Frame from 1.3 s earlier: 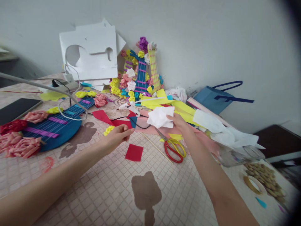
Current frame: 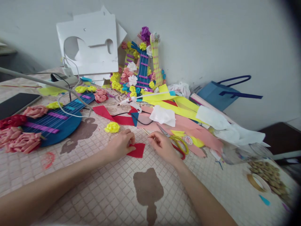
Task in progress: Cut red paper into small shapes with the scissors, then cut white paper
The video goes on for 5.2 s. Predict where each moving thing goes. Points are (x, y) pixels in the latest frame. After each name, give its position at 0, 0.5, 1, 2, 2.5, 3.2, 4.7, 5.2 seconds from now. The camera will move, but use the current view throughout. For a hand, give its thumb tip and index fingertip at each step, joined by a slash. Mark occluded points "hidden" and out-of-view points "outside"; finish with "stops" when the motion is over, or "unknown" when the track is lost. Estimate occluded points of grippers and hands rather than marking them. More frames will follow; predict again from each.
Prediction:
small red paper piece: (137, 150) (138, 155) (145, 145) (140, 145) (139, 147) (140, 148) (139, 153) (139, 152)
left hand: (135, 149)/(133, 146) (133, 147)/(132, 148) (140, 139)/(136, 141) (144, 145)/(144, 140) (137, 132)/(136, 138) (144, 143)/(146, 145) (143, 144)/(144, 147) (143, 143)/(147, 142)
right hand: (149, 140)/(148, 140) (171, 141)/(175, 140) (148, 142)/(151, 145) (146, 141)/(147, 136) (144, 143)/(145, 138) (145, 142)/(144, 138) (144, 145)/(142, 143) (145, 145)/(144, 143)

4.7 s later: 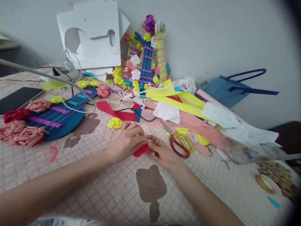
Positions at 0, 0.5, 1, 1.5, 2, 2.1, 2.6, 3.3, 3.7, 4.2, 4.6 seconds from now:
small red paper piece: (142, 150) (143, 149) (143, 151) (142, 147) (142, 152) (142, 153) (147, 143) (144, 140) (146, 132) (146, 134) (144, 130)
left hand: (147, 141)/(147, 144) (147, 139)/(151, 139) (147, 144)/(146, 144) (147, 140)/(148, 141) (147, 142)/(146, 146) (146, 141)/(145, 145) (145, 136)/(144, 135) (132, 138)/(145, 135) (135, 137)/(147, 131) (142, 137)/(142, 138) (143, 135)/(142, 135)
right hand: (148, 142)/(145, 140) (149, 142)/(147, 140) (147, 142)/(147, 142) (148, 141)/(147, 140) (147, 142)/(145, 141) (146, 143)/(145, 142) (152, 138)/(151, 133) (147, 136)/(150, 138) (151, 132)/(152, 128) (151, 135)/(151, 127) (147, 138)/(149, 134)

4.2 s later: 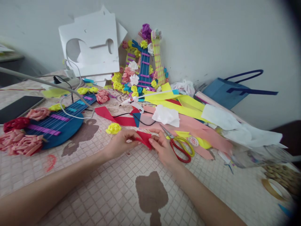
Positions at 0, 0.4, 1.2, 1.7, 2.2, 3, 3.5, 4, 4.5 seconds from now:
left hand: (141, 142)/(142, 143) (142, 140)/(141, 140) (143, 140)/(138, 131) (144, 142)/(141, 132) (143, 139)/(140, 134) (143, 139)/(140, 139) (143, 139)/(139, 138) (143, 141)/(139, 139) (144, 141)/(141, 140)
right hand: (150, 140)/(150, 132) (146, 143)/(148, 139) (146, 141)/(149, 133) (147, 139)/(147, 145) (147, 140)/(148, 147) (146, 140)/(147, 145) (146, 141)/(147, 145) (147, 139)/(148, 144) (145, 142)/(147, 147)

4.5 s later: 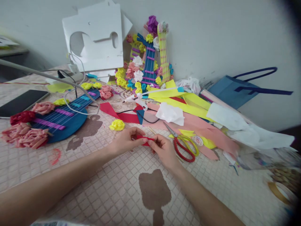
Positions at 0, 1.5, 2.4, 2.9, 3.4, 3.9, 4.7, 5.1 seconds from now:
small red paper piece: (146, 140) (147, 138) (143, 138) (142, 132) (144, 134) (144, 136) (141, 130) (131, 115)
scissors with red and yellow handles: (181, 143) (181, 143) (180, 142) (185, 144) (160, 131) (162, 133) (161, 134) (144, 157)
left hand: (148, 139)/(144, 137) (145, 138)/(143, 138) (145, 135)/(141, 139) (145, 130)/(140, 135) (145, 131)/(143, 136) (146, 134)/(141, 139) (143, 128)/(139, 132) (130, 115)/(129, 116)
right hand: (148, 140)/(151, 144) (153, 136)/(155, 141) (181, 146)/(187, 145) (188, 149)/(189, 144) (147, 133)/(149, 131) (147, 136)/(148, 135) (154, 135)/(149, 136) (153, 147)/(129, 167)

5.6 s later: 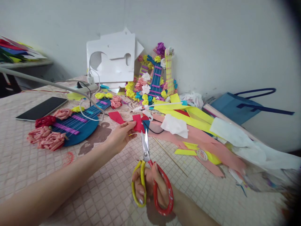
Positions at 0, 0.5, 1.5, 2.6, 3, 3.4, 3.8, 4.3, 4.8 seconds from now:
small red paper piece: (137, 123) (139, 124) (143, 126) (142, 125) (142, 127) (144, 129) (144, 129) (144, 132) (145, 133)
scissors with red and yellow handles: (149, 168) (150, 167) (153, 165) (153, 164) (154, 164) (155, 163) stops
left hand: (137, 123)/(137, 124) (139, 124)/(139, 126) (145, 128)/(141, 129) (143, 127)/(140, 127) (144, 128)/(140, 129) (145, 130)/(140, 132) (144, 129)/(140, 131) (146, 133)/(141, 134) (147, 133)/(142, 135)
right hand: (157, 161)/(134, 181) (157, 160)/(134, 178) (163, 157)/(138, 174) (160, 159)/(146, 180) (146, 168)/(138, 163) (159, 161)/(143, 177) (154, 161)/(141, 175) (159, 160)/(144, 177) (163, 156)/(148, 175)

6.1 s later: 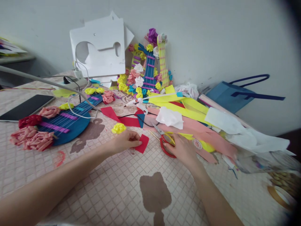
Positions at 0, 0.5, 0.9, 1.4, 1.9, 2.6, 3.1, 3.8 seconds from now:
small red paper piece: (142, 143) (144, 150) (142, 141) (146, 147) (152, 145) stops
left hand: (143, 144)/(138, 145) (146, 149)/(143, 148) (142, 140)/(139, 142) (144, 141)/(146, 140) (149, 148)/(148, 149) (150, 148)/(144, 147) (148, 146)/(144, 141) (148, 145)/(144, 139)
right hand: (167, 141)/(170, 137) (148, 145)/(152, 148) (150, 145)/(153, 147) (149, 144)/(153, 145) (151, 143)/(153, 145) (150, 144)/(151, 147) (149, 144)/(150, 148) (146, 147)/(147, 149)

